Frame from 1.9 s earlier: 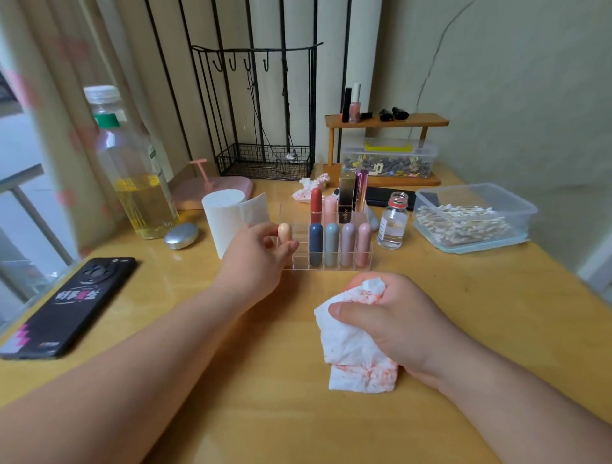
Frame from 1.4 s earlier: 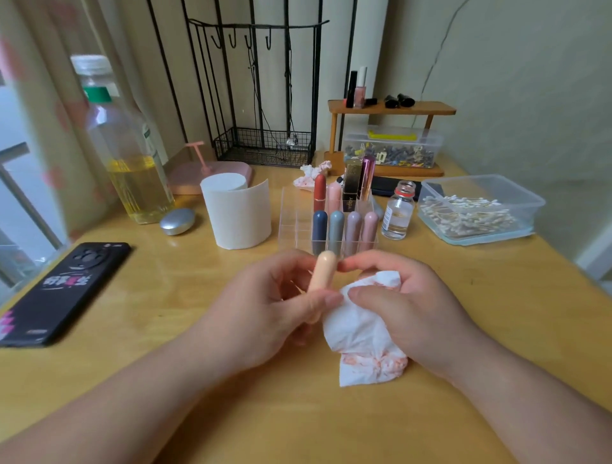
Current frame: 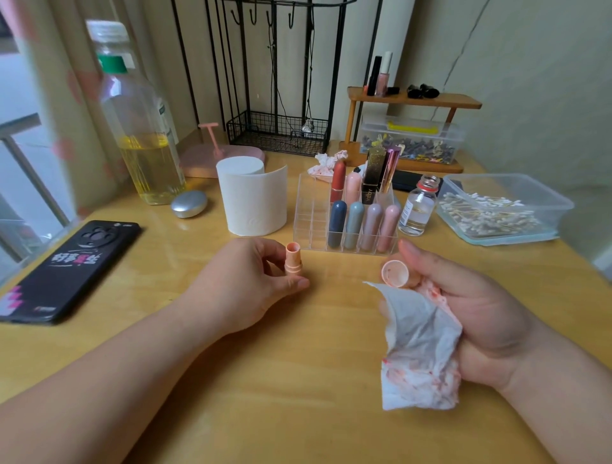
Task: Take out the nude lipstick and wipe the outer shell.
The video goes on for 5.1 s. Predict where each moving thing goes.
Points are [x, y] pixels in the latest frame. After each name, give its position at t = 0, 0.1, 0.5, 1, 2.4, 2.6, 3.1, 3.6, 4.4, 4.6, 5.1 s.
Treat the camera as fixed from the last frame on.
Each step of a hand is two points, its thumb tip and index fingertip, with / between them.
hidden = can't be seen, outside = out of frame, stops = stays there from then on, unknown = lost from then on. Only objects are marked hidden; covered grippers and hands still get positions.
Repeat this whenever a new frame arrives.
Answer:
nude lipstick cap: [399, 275] [398, 280] [388, 288] [382, 321] [369, 323] [360, 313] [354, 308] [351, 309] [362, 317] [352, 310] [353, 300]
stained white tissue: [420, 346] [418, 352] [405, 352] [405, 369] [425, 331] [411, 331] [416, 274] [400, 311] [405, 322] [407, 317] [387, 305]
left hand: [308, 277]/[295, 273] [309, 277]/[295, 273] [307, 289]/[293, 277] [326, 323]/[294, 290] [391, 345]/[377, 329] [393, 331]/[370, 317] [377, 331]/[361, 319] [367, 334]/[365, 349] [371, 328]/[365, 326] [374, 318]/[357, 329] [364, 274]/[352, 321]
right hand: [397, 242]/[371, 244] [403, 254]/[387, 272] [393, 270]/[376, 286] [381, 294]/[367, 310] [398, 298]/[365, 291] [386, 303]/[354, 296] [389, 276]/[404, 281] [385, 295]/[376, 286] [379, 321]/[367, 290] [388, 311]/[387, 282] [384, 322]/[368, 284]

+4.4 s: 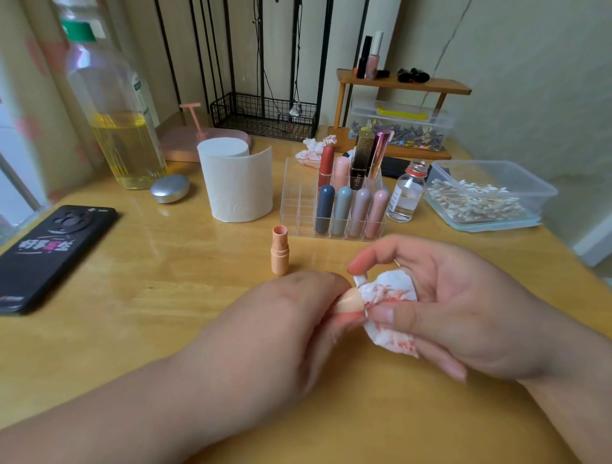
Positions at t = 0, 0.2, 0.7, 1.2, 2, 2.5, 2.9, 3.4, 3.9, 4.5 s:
nude lipstick cap: [348, 302] [338, 295] [338, 285] [331, 285] [326, 288] [317, 286] [326, 289] [339, 280] [345, 268] [354, 293]
stained white tissue: [391, 306] [393, 301] [373, 289] [386, 293] [372, 296] [372, 299] [382, 295] [395, 303] [413, 302] [391, 292]
left hand: [357, 313]/[351, 312] [360, 303]/[343, 314] [350, 258]/[338, 306] [361, 289]/[333, 299] [351, 284]/[325, 311] [354, 276]/[334, 317] [359, 280]/[335, 306] [362, 287]/[344, 307] [345, 270]/[361, 276] [366, 301]/[384, 296]
right hand: [365, 306]/[353, 274] [374, 295]/[374, 265] [370, 306]/[354, 267] [383, 320]/[367, 269] [378, 336]/[362, 285] [383, 324]/[362, 283] [376, 310]/[378, 285] [391, 298]/[409, 262] [396, 265]/[388, 231] [384, 251]/[384, 239]

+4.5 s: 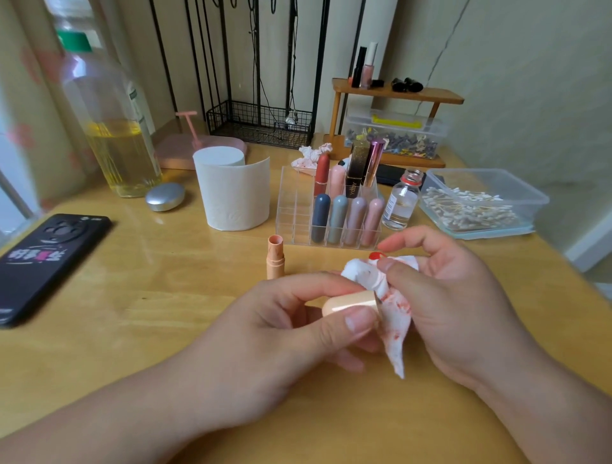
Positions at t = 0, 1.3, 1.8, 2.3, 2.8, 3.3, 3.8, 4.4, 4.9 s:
nude lipstick cap: [350, 305] [336, 306] [331, 303] [336, 289] [331, 293] [332, 296] [333, 309] [332, 316] [332, 318]
stained white tissue: [387, 302] [349, 359] [355, 357] [342, 337] [373, 350] [365, 359] [361, 370] [359, 378] [358, 378]
wooden cotton swab: hidden [409, 254] [398, 261] [406, 245] [407, 278] [393, 297] [389, 297] [383, 312] [375, 313]
left hand: [362, 314]/[380, 307] [353, 315]/[354, 310] [352, 303]/[357, 313] [336, 293]/[351, 311] [351, 318]/[356, 299] [357, 322]/[358, 295] [356, 330]/[360, 315] [351, 334]/[360, 322] [351, 337]/[357, 325]
right hand: [379, 261]/[379, 249] [417, 250]/[415, 257] [396, 251]/[409, 270] [408, 240]/[412, 249] [417, 280]/[420, 288] [400, 303]/[393, 306] [395, 300]/[395, 314] [391, 314]/[397, 330] [377, 308]/[391, 332]

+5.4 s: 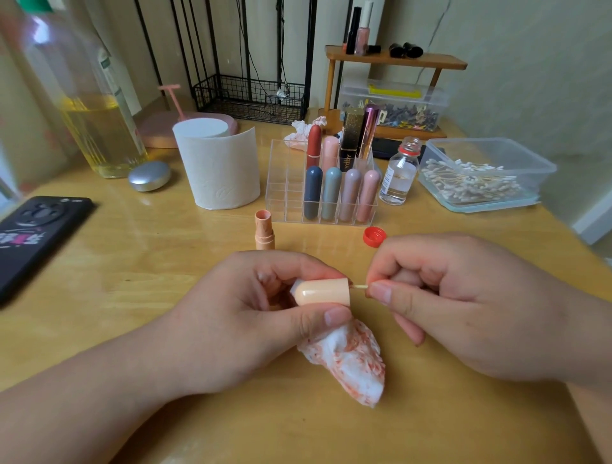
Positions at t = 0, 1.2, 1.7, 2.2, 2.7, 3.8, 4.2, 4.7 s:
nude lipstick cap: [322, 293] [324, 299] [318, 278] [316, 264] [324, 268] [314, 287] [334, 273] [316, 272]
stained white tissue: [348, 358] [354, 360] [376, 300] [384, 237] [383, 256] [399, 307] [387, 287] [373, 306]
wooden cotton swab: [362, 286] [387, 244] [364, 231] [364, 231] [364, 231] [364, 231] [364, 231] hidden
left hand: [342, 311]/[350, 296] [345, 320]/[351, 299] [341, 324]/[354, 268] [344, 292]/[351, 264] [333, 278]/[351, 296] [322, 239]/[326, 319] [346, 285]/[331, 276] [324, 245]/[327, 299]
right hand: [373, 283]/[384, 306] [382, 248]/[398, 257] [385, 209]/[387, 241] [391, 252]/[376, 223] [356, 266]/[365, 252] [350, 289]/[363, 286] [352, 301]/[376, 265] [350, 298]/[356, 310]

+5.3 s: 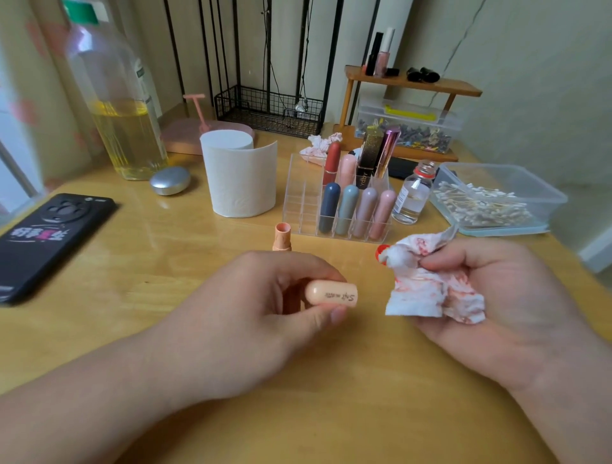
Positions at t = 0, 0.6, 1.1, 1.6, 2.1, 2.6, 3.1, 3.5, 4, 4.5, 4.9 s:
nude lipstick tube: [282, 239] [282, 239] [282, 239] [290, 226] [354, 231] [385, 269] [410, 274] [396, 270] [400, 261] [394, 260] [396, 277]
nude lipstick cap: [332, 294] [340, 346] stops
stained white tissue: [430, 283] [413, 287] [421, 278] [408, 259] [393, 252] [383, 298] [391, 316] [395, 304] [397, 303] [401, 306] [404, 308]
left hand: [349, 308]/[351, 295] [356, 353]/[335, 329] [280, 251]/[252, 243] [321, 255]/[313, 256] [359, 252]/[361, 292] [381, 299]/[348, 344] [372, 318]/[383, 352] [390, 323]/[371, 320] [382, 305]/[378, 317] [374, 291]/[371, 334] [370, 292]/[391, 351]
right hand: [424, 265]/[411, 237] [390, 269]/[389, 251] [401, 255]/[401, 241] [398, 242]/[428, 263] [477, 201]/[394, 265] [387, 278]/[351, 289] [388, 298]/[358, 308] [395, 280]/[382, 292] [404, 278]/[372, 272] [397, 275]/[376, 278] [401, 278]/[375, 293]

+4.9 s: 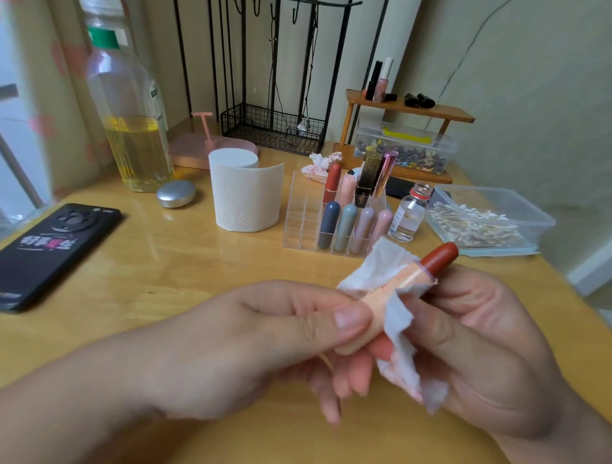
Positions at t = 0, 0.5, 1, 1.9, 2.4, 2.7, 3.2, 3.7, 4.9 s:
nude lipstick tube: [392, 298] [385, 284] [378, 283] [385, 282] [389, 286] [380, 298] [391, 294] [384, 305] [388, 313]
stained white tissue: [399, 325] [392, 303] [382, 295] [394, 322] [412, 323] [417, 335] [436, 337] [430, 339] [439, 346]
left hand: [368, 309]/[387, 365] [374, 317]/[362, 333] [386, 318]/[361, 329] [366, 312]/[375, 314] [381, 317]/[377, 327] [394, 352]/[359, 327] [395, 348]/[389, 341] [391, 335]/[396, 365] [389, 341]/[397, 378]
right hand: [397, 297]/[372, 310] [405, 291]/[388, 309] [394, 285]/[370, 300] [390, 285]/[359, 278] [388, 275]/[370, 275] [403, 283]/[379, 303] [411, 291]/[361, 273] [402, 292]/[356, 292] [396, 292]/[352, 298]

